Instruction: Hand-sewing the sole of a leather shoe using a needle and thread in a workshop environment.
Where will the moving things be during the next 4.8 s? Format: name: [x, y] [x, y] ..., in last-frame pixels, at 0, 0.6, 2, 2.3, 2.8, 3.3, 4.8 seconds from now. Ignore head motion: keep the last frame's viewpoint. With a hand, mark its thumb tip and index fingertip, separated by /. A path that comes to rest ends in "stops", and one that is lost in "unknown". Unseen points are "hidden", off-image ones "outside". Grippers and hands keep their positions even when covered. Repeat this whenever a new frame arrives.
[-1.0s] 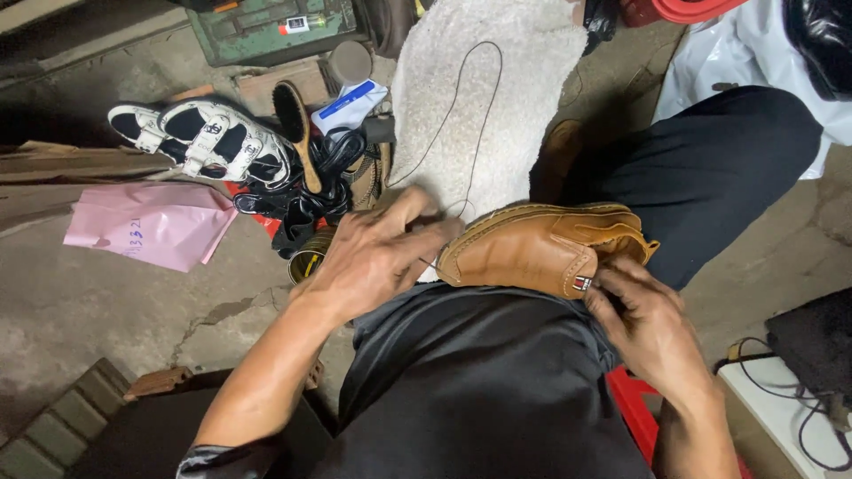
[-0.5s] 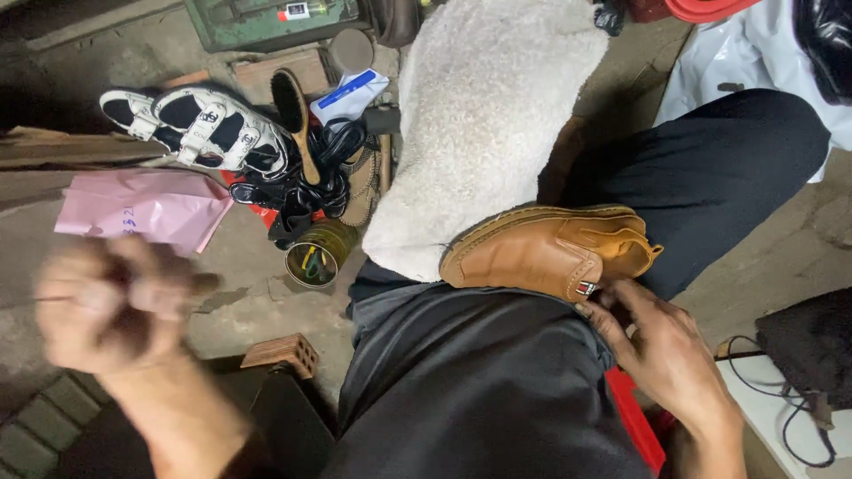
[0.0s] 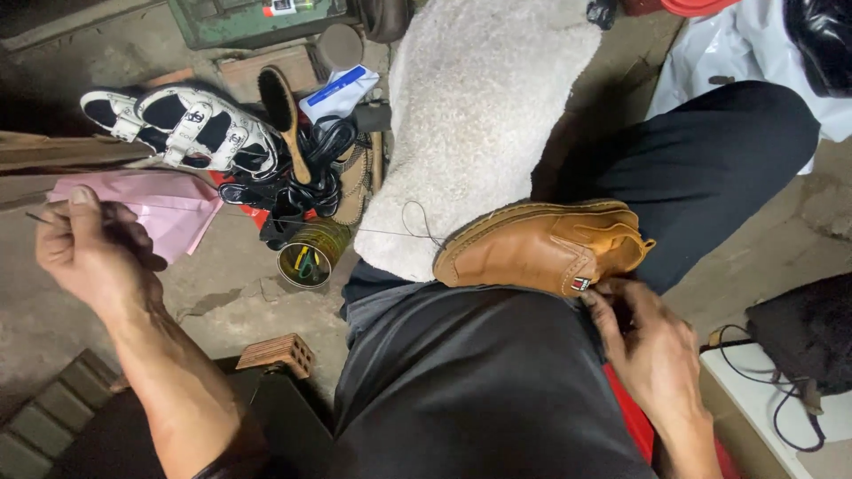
tan leather shoe: [539, 249] [539, 246] [541, 250] [540, 254] [542, 247] [543, 250] [648, 157]
sewing awl needle: [37, 218] [90, 196] [422, 274] [420, 277] [416, 283] [421, 298] hidden
dark sewing thread: [359, 229] [388, 220] [436, 242] [421, 239] [397, 234] [373, 230] [497, 203]
left hand: [80, 193]/[101, 219] [119, 180]/[144, 204] [428, 255]/[439, 226] [430, 281]/[420, 269] [429, 263]/[430, 255] [432, 268]/[438, 265] [467, 196]/[462, 159]
right hand: [595, 303]/[606, 291] [633, 295]/[627, 304] [589, 277]/[597, 279] [659, 330]/[666, 351] [585, 269]/[573, 262] [579, 268]/[596, 274] [599, 190]/[647, 146]

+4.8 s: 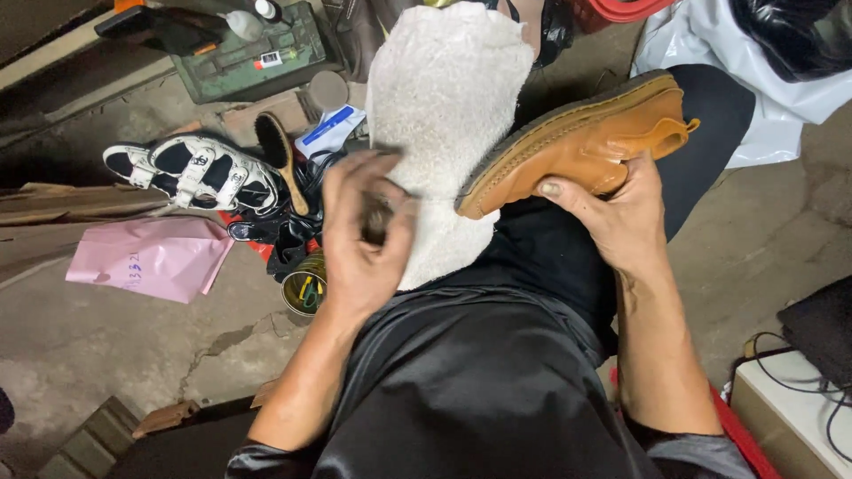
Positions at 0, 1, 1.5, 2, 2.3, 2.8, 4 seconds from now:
tan leather shoe: [579, 146] [552, 143] [550, 155] [540, 163] [543, 156] [544, 159] [557, 154]
left hand: [409, 194]/[399, 160] [370, 249]/[408, 220] [364, 262]/[402, 228] [361, 262]/[399, 229] [361, 260]/[401, 226] [362, 271]/[403, 227] [378, 258]/[426, 210]
right hand: [547, 184]/[584, 139] [533, 170]/[618, 135] [523, 198]/[619, 127] [528, 199]/[609, 152] [489, 222]/[528, 178] [447, 230]/[465, 188] [443, 218]/[458, 207]

